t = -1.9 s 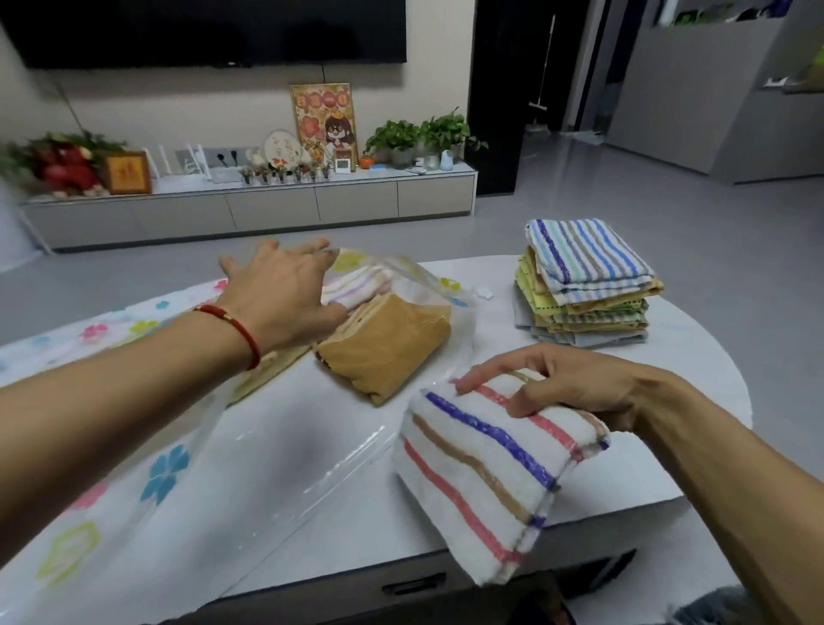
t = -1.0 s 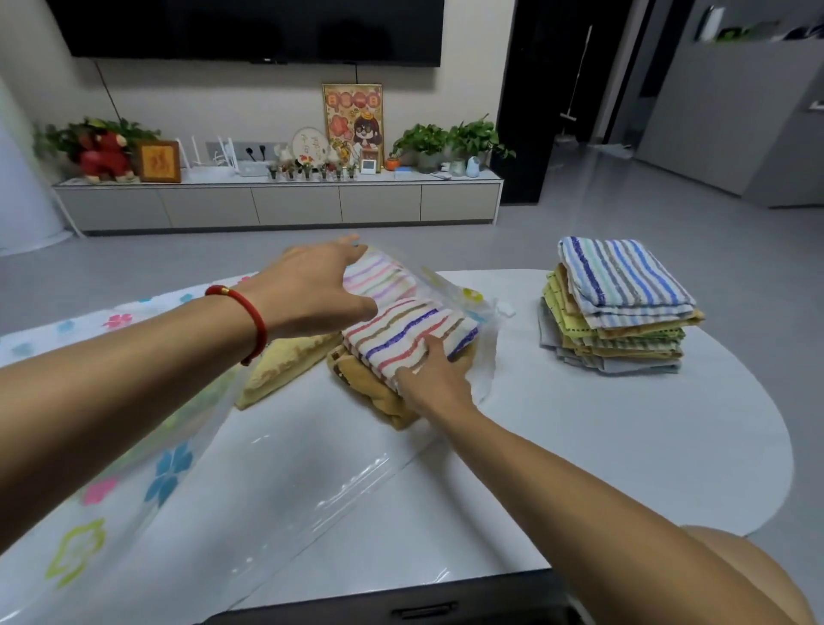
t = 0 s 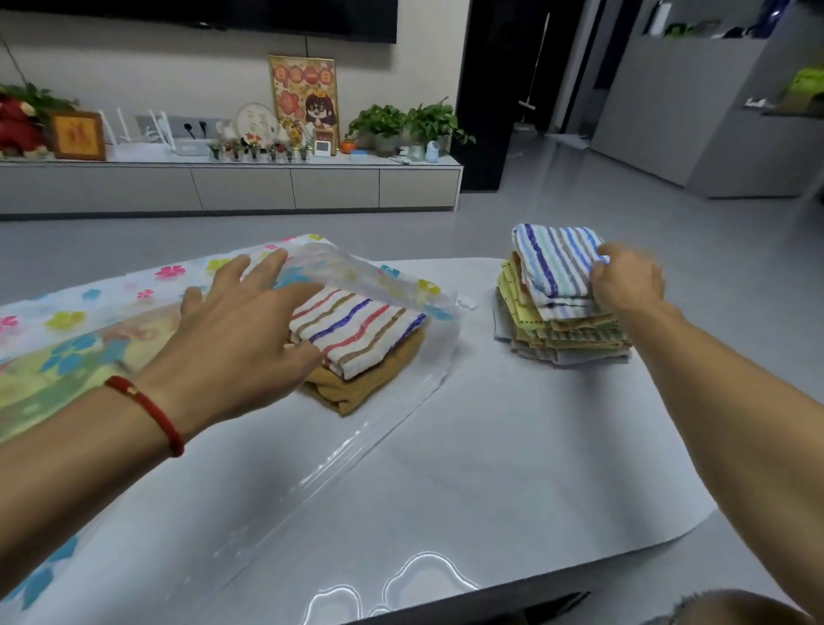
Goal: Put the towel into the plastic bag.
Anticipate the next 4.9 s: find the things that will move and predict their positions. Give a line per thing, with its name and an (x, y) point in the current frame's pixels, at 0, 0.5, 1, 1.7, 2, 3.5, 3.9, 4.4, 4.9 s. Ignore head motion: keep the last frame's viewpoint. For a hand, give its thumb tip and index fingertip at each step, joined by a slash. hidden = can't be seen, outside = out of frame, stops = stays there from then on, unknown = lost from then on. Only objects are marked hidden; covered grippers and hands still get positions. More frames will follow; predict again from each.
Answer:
clear plastic bag with flower print: (180, 374) (184, 366) (89, 407) (71, 405) (63, 411) (114, 368) (75, 397) (62, 412) (67, 411)
blue striped towel: (561, 264) (577, 280) (389, 430) (220, 427) (213, 441) (243, 456) stops
yellow towel with orange lettering: hidden hidden (584, 293) (584, 293) (584, 293) (539, 406) (160, 381) (179, 438) (249, 414)
left hand: (317, 339)/(326, 278) (303, 335)/(308, 289) (169, 366)/(189, 308) (165, 346)/(184, 290) (204, 347)/(233, 293) (226, 334)/(224, 308) (161, 281)/(140, 263) (190, 347)/(186, 291) (202, 405)/(234, 323)
right hand: (600, 268)/(598, 258) (594, 271)/(574, 256) (400, 401)/(370, 379) (229, 438)/(242, 421) (224, 460)/(235, 445) (553, 357)/(515, 341) (233, 409)/(237, 367) (208, 441)/(267, 383) (341, 390)/(363, 363)

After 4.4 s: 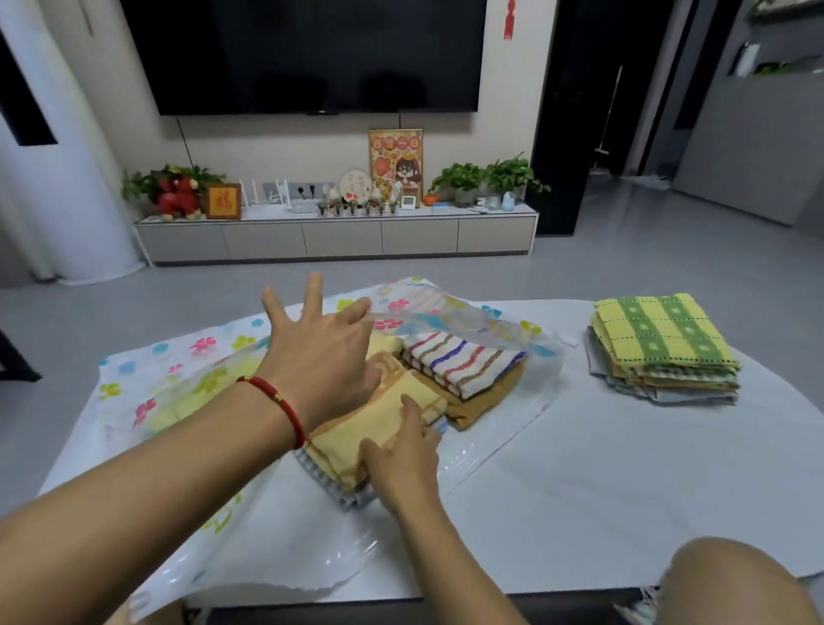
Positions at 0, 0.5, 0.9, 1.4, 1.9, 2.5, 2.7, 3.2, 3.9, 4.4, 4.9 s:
clear plastic bag with flower print: (303, 399) (311, 398) (350, 379) (393, 353) (372, 362) (324, 397) (336, 382) (341, 394) (339, 394) (318, 401) (366, 381)
green and yellow checked towel: (662, 331) (662, 331) (662, 331) (648, 329) (668, 353) (514, 494) (354, 456) (253, 476) (237, 477) (277, 512) (277, 512)
white towel with green and black stripes: hidden hidden hidden hidden (685, 358) (685, 358) (685, 358) (685, 358) (685, 358) (685, 358) (659, 341)
left hand: (381, 360)/(371, 321) (390, 401)/(404, 345) (429, 391)/(440, 344) (461, 362)/(458, 342) (433, 384)/(429, 363) (286, 464)/(303, 389) (280, 452)/(296, 361) (274, 508)/(308, 366) (280, 503)/(323, 384) (361, 431)/(374, 381) (444, 399)/(437, 368)
right hand: (368, 437)/(405, 396) (463, 406)/(477, 387) (565, 407)/(560, 411) (681, 335)/(692, 335) (692, 338)/(675, 317) (525, 453)/(500, 420) (374, 426)/(361, 394) (243, 543)/(239, 504) (265, 489)/(262, 494) (437, 473)/(415, 470) (715, 360)/(706, 350)

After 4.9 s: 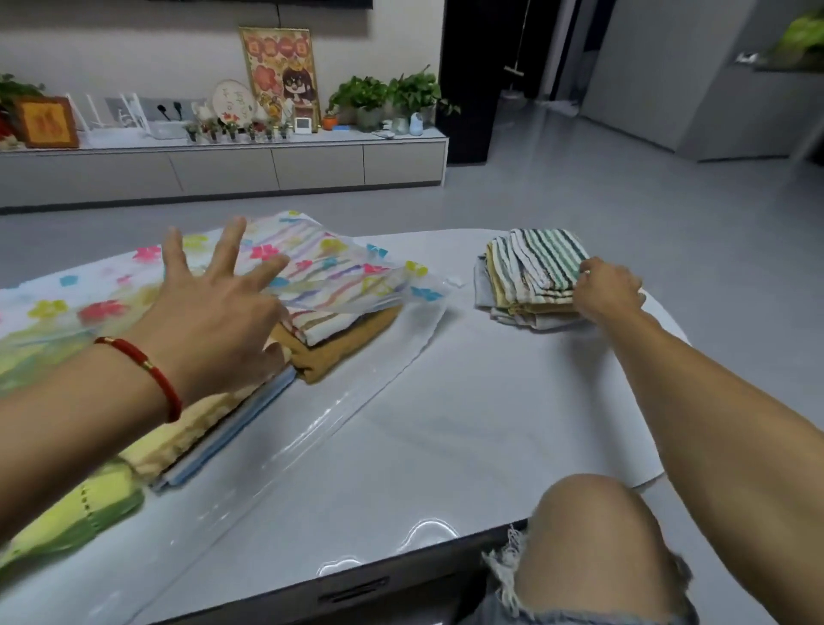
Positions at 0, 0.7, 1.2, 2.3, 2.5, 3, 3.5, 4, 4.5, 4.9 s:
clear plastic bag with flower print: (174, 341) (187, 330) (120, 371) (100, 365) (121, 355) (101, 366) (189, 327) (211, 318) (141, 358) (88, 346)
yellow towel with orange lettering: (200, 419) (200, 419) (200, 419) (174, 379) (209, 358) (223, 376) stops
white towel with green and black stripes: (538, 264) (556, 286) (417, 426) (60, 482) stops
yellow towel with orange lettering: hidden (522, 292) (522, 292) (522, 292) (522, 292) (522, 292) (533, 270) (543, 276) (518, 357) (273, 290)
left hand: (286, 352)/(283, 315) (247, 352)/(237, 335) (14, 446)/outside (18, 429)/(56, 359) (88, 386)/(106, 333) (166, 373)/(201, 315) (319, 314)/(316, 297) (316, 304)/(323, 268) (237, 270)/(266, 213) (240, 192)/(240, 161)
right hand: (590, 280)/(584, 269) (572, 265)/(561, 272) (445, 385)/(400, 349) (164, 454)/(164, 407) (203, 432)/(212, 383) (313, 392)/(299, 379) (560, 274)/(563, 264) (549, 282)/(563, 243) (536, 329)/(511, 304) (289, 286)/(280, 254)

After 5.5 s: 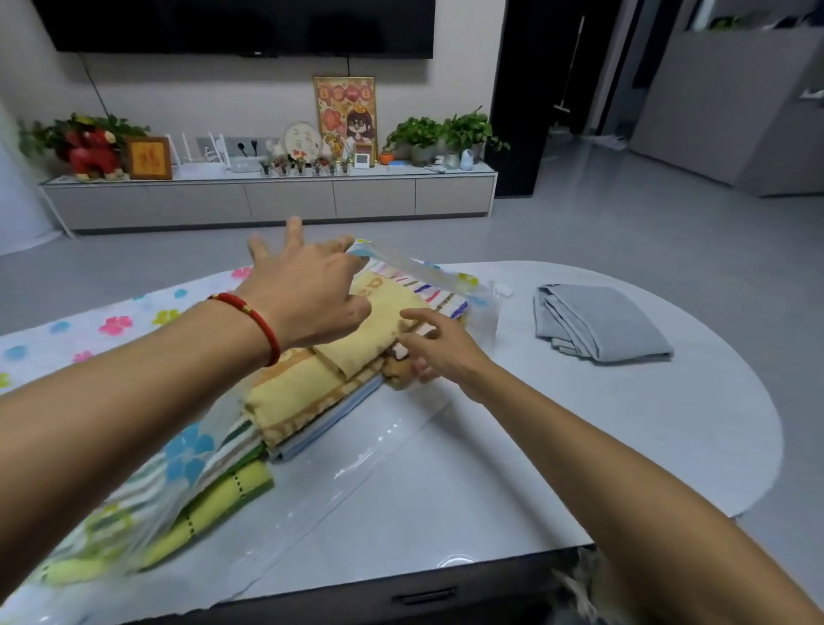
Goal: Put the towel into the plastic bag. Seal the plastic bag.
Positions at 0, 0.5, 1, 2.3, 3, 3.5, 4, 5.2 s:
clear plastic bag with flower print: (232, 374) (301, 352) (319, 348) (230, 377) (221, 374) (231, 371) (285, 368) (328, 359)
grey towel: (599, 323) (599, 322) (604, 346) (266, 386) (239, 357) stops
mustard brown towel: (399, 371) (399, 371) (399, 371) (399, 371) (399, 371) (398, 360) (463, 411) (463, 411)
small white sealing clip: (502, 290) (502, 290) (502, 290) (502, 290) (502, 290) (502, 290) (502, 290) (578, 413)
left hand: (362, 299)/(360, 264) (394, 334)/(398, 294) (392, 342)/(390, 315) (232, 316)/(275, 297) (270, 421)/(305, 341) (286, 462)/(316, 377) (279, 464)/(303, 431) (576, 411)/(569, 407)
right hand: (400, 338)/(399, 320) (631, 333)/(635, 319) (615, 365)/(639, 333) (226, 452)/(232, 396) (323, 441)/(305, 389) (425, 378)/(416, 352) (441, 476)/(448, 445) (574, 402)/(580, 408)

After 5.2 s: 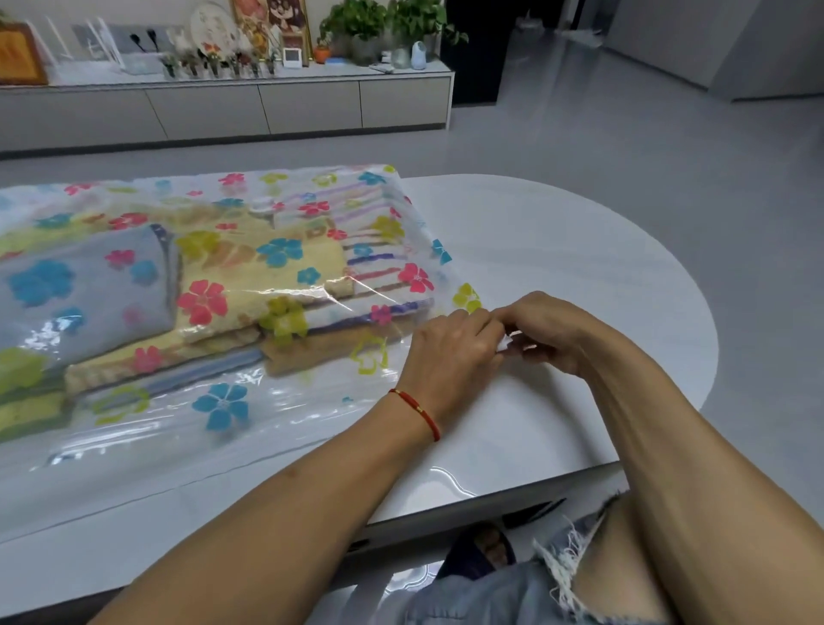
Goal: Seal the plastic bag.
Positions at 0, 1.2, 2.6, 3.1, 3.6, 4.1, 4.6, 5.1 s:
clear plastic bag with flower print: (174, 303) (181, 315) (180, 320) (160, 329) (164, 320) (136, 324) (145, 331) (141, 338)
small white sealing clip: (502, 343) hidden (358, 417) (189, 478) outside outside outside outside
left hand: (491, 344)/(483, 339) (435, 373)/(431, 382) (377, 390)/(362, 397) (322, 410)/(314, 414) (117, 454)/(114, 455) (89, 480)/(83, 483) outside outside
right hand: (490, 334)/(494, 340) (497, 335)/(527, 362) (484, 369)/(473, 356) (376, 401)/(356, 388) (422, 407)/(385, 388) (156, 463)/(142, 441) (211, 470)/(155, 450) (205, 474)/(145, 456)

